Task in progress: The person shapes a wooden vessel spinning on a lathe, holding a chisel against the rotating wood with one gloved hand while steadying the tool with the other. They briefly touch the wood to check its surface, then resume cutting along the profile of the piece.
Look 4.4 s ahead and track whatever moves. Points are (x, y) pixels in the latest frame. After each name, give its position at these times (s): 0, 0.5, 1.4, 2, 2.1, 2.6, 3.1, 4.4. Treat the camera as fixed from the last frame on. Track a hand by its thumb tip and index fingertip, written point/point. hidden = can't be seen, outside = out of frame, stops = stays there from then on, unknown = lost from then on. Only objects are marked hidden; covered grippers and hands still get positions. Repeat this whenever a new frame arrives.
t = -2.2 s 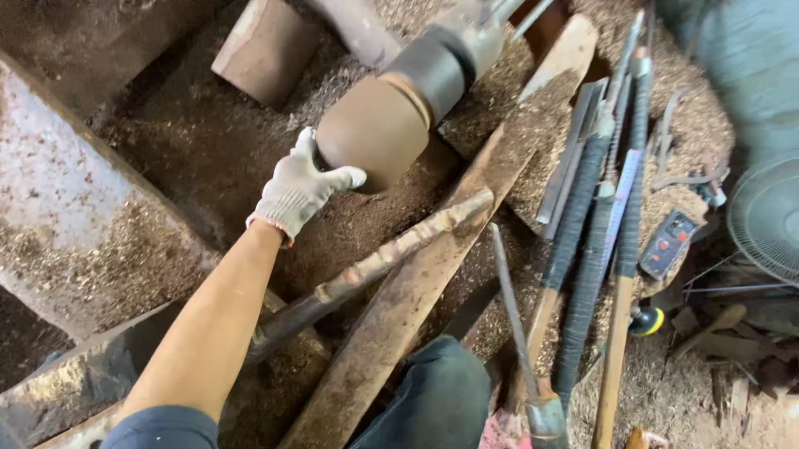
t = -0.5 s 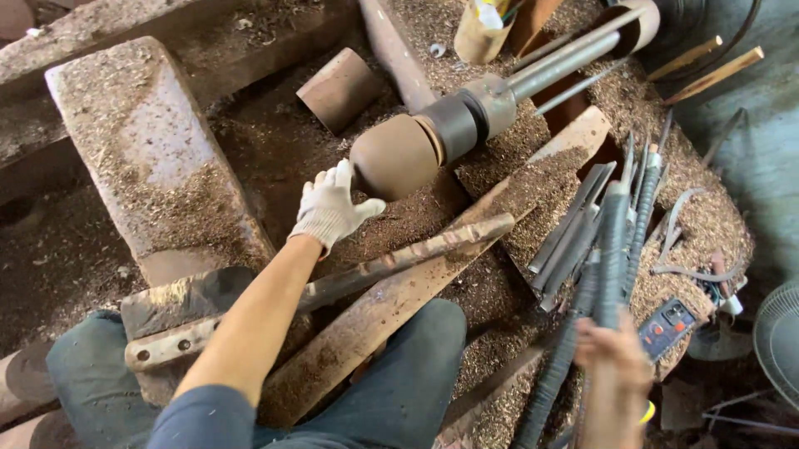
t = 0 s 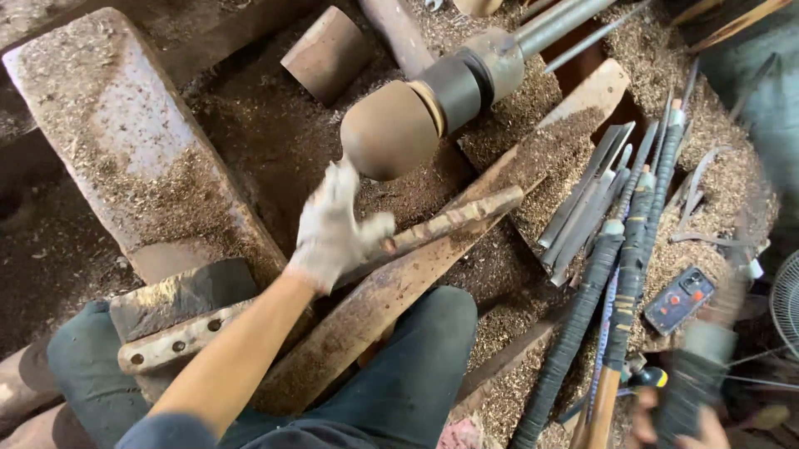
long chisel with black-wrapped handle and copper wedge: (705, 349) (476, 391) (388, 300) (392, 302) (394, 300) (393, 297) (364, 280) (394, 281)
notched metal tool rest bar with holes: (335, 277) (310, 277) (303, 304) stops
left hand: (395, 233)/(354, 185) (345, 264)/(347, 250) (387, 257)/(387, 244) (388, 264)/(387, 248) (389, 267)/(387, 247) (389, 268)/(386, 247) (390, 261)/(387, 245) (394, 261)/(390, 239)
right hand: (671, 434)/(644, 392) outside/(505, 427) (448, 439)/(469, 381) (468, 421)/(482, 368) (471, 413)/(483, 362) (452, 411)/(472, 357) (435, 436)/(466, 365) (466, 409)/(481, 342)

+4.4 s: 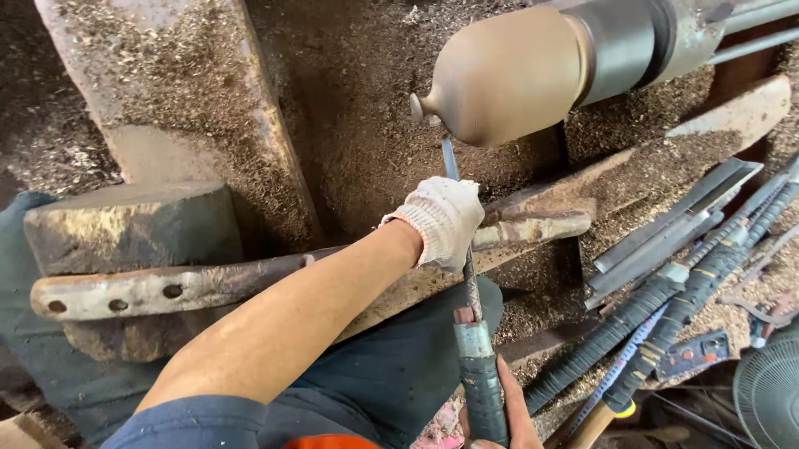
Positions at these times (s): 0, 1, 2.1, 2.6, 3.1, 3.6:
long chisel with black-wrapped handle and copper wedge: (473, 339) (450, 334) (507, 342) (498, 343) (480, 345) (508, 341)
left hand: (449, 262)/(450, 230) (442, 262)/(444, 230) (475, 246)/(471, 222) (474, 247)/(472, 228) (472, 250)/(473, 231) (480, 248)/(475, 230)
right hand: (471, 435)/(498, 357) (428, 447)/(469, 365) (514, 448)/(527, 363) outside/(521, 370) outside/(496, 376) (511, 440)/(533, 359)

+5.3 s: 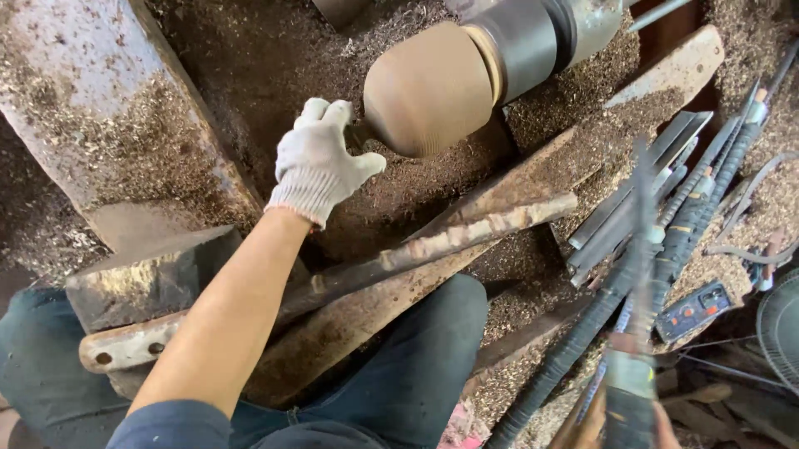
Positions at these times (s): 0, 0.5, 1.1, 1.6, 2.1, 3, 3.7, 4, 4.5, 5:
long chisel with black-wrapped handle and copper wedge: hidden hidden (583, 335) (576, 291) (567, 280) (540, 290) (567, 273) (559, 279) (540, 289) (562, 280)
notched metal tool rest bar with holes: (335, 283) (335, 283) (346, 266) stops
left hand: (382, 157)/(349, 109) (391, 201)/(357, 144) (446, 259)/(392, 231) (493, 208)/(505, 181) (497, 213)/(488, 193) (497, 217)/(490, 194) stops

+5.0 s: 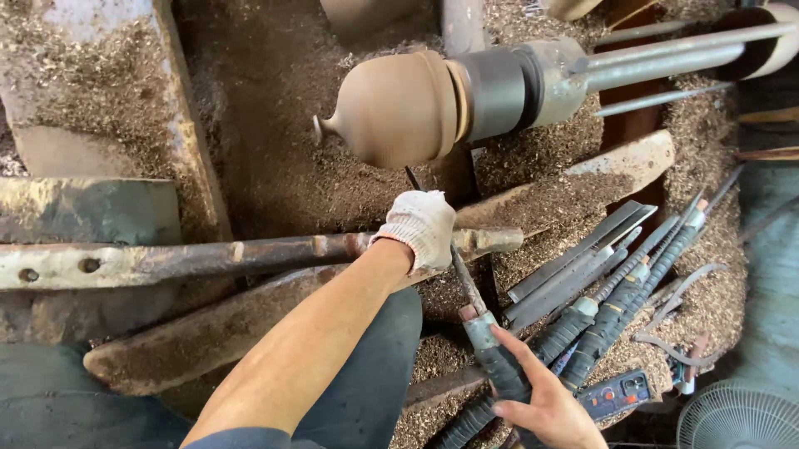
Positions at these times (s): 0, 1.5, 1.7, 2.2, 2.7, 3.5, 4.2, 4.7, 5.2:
long chisel with black-wrapped handle and copper wedge: (481, 331) (497, 322) (488, 324) (473, 330) (472, 369) (446, 359) (492, 333) (473, 310) (483, 307)
left hand: (439, 251)/(432, 232) (442, 247)/(434, 235) (441, 251)/(433, 236) (446, 248)/(442, 228) (412, 153)/(408, 100) (380, 182)/(363, 90) (283, 274)/(268, 234) (432, 240)/(428, 219) (437, 233)/(431, 217)
right hand: (497, 412)/(492, 329) (521, 408)/(509, 326) (507, 407)/(501, 328) (475, 412)/(485, 335) (495, 448)/(500, 383) outside/(469, 391) (526, 446)/(524, 349) (497, 428)/(502, 327) (515, 422)/(513, 323)

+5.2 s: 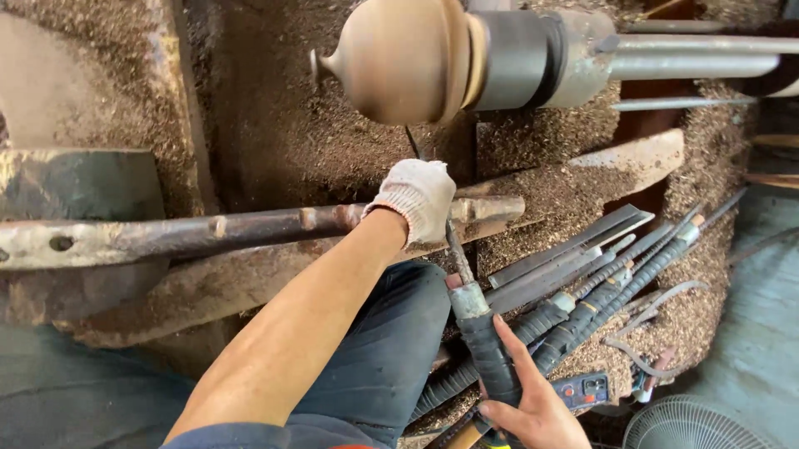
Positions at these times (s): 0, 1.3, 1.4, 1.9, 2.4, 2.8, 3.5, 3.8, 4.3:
long chisel with black-wrapped handle and copper wedge: (468, 301) (451, 304) (453, 303) (471, 308) (465, 299) (454, 302) (467, 302) (462, 303) (454, 301)
left hand: (434, 221)/(430, 203) (428, 229)/(429, 206) (424, 221)/(439, 187) (428, 199)/(443, 181) (421, 201)/(431, 181) (432, 187)/(437, 163) (430, 187)/(430, 176) (431, 189)/(433, 171) (432, 197)/(442, 176)
right hand: (481, 414)/(493, 319) (452, 411)/(476, 327) (454, 413)/(477, 330) (483, 419)/(500, 326) (475, 410)/(488, 319) (453, 418)/(465, 336) (478, 415)/(481, 333) (466, 416)/(474, 338) (451, 413)/(463, 337)

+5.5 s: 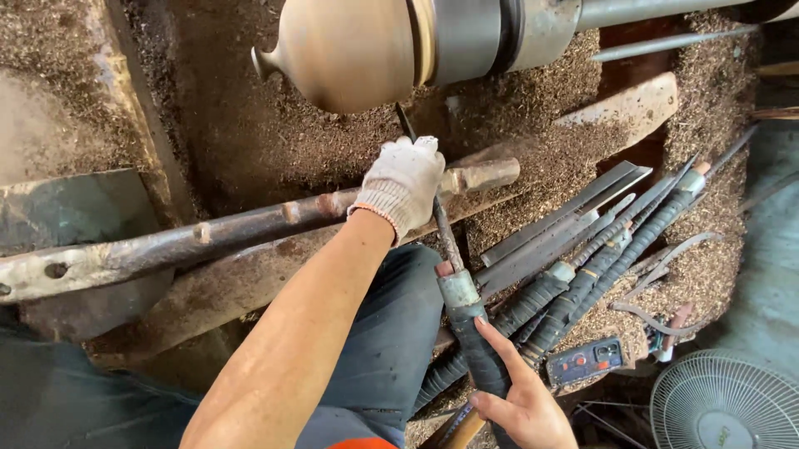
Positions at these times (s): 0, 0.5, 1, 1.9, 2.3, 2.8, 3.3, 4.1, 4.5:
long chisel with black-wrapped handle and copper wedge: (458, 289) (468, 288) (474, 285) (462, 291) (482, 283) (470, 287) (460, 291) (485, 283) (472, 289)
left hand: (426, 192)/(426, 175) (426, 189)/(425, 166) (426, 199)/(419, 177) (425, 203)/(427, 164) (427, 211)/(421, 186) (425, 211)/(419, 187) (426, 209)/(425, 181) (435, 213)/(424, 189) (429, 210)/(426, 187)
right hand: (474, 401)/(478, 324) (485, 395)/(486, 321) (500, 391)/(495, 320) (474, 398)/(477, 333) (511, 387)/(498, 317) (489, 396)/(485, 334) (469, 398)/(471, 337) (519, 391)/(505, 326) (495, 397)/(491, 336)

